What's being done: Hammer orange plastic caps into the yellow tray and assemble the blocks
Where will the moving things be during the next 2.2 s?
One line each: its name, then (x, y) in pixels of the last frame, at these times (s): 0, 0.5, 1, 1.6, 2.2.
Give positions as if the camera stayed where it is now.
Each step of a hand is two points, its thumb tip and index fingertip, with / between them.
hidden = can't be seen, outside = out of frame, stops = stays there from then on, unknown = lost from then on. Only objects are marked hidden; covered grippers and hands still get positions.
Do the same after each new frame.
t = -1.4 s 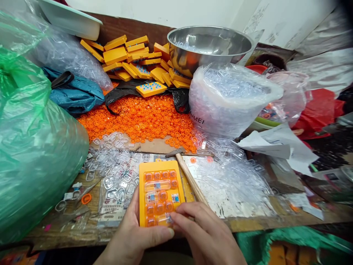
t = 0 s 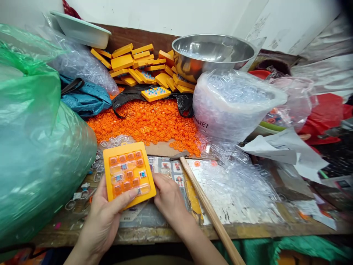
yellow tray with orange caps: (129, 174) (136, 180) (165, 200) (168, 202) (169, 203)
long clear plastic cap: (138, 191) (146, 197) (170, 220) (174, 221) (177, 223)
small clear plastic cap: hidden hidden (239, 88) (193, 182) (184, 204)
left hand: (139, 186)/(124, 166) (140, 185)/(127, 164) (161, 193)/(152, 178) (164, 195)/(158, 181) (173, 202)/(162, 188)
right hand: (154, 183)/(146, 180) (197, 147)/(192, 136) (242, 80)/(240, 82) (195, 181)/(191, 172) (192, 218)/(187, 202)

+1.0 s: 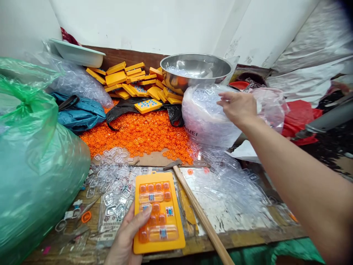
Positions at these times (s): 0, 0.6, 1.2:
small clear plastic cap: (220, 100) (182, 192) (175, 215)
left hand: (153, 205)/(146, 190) (156, 206)/(151, 192) (164, 213)/(155, 199)
right hand: (221, 94)/(220, 95) (184, 190)/(181, 182) (184, 228)/(177, 212)

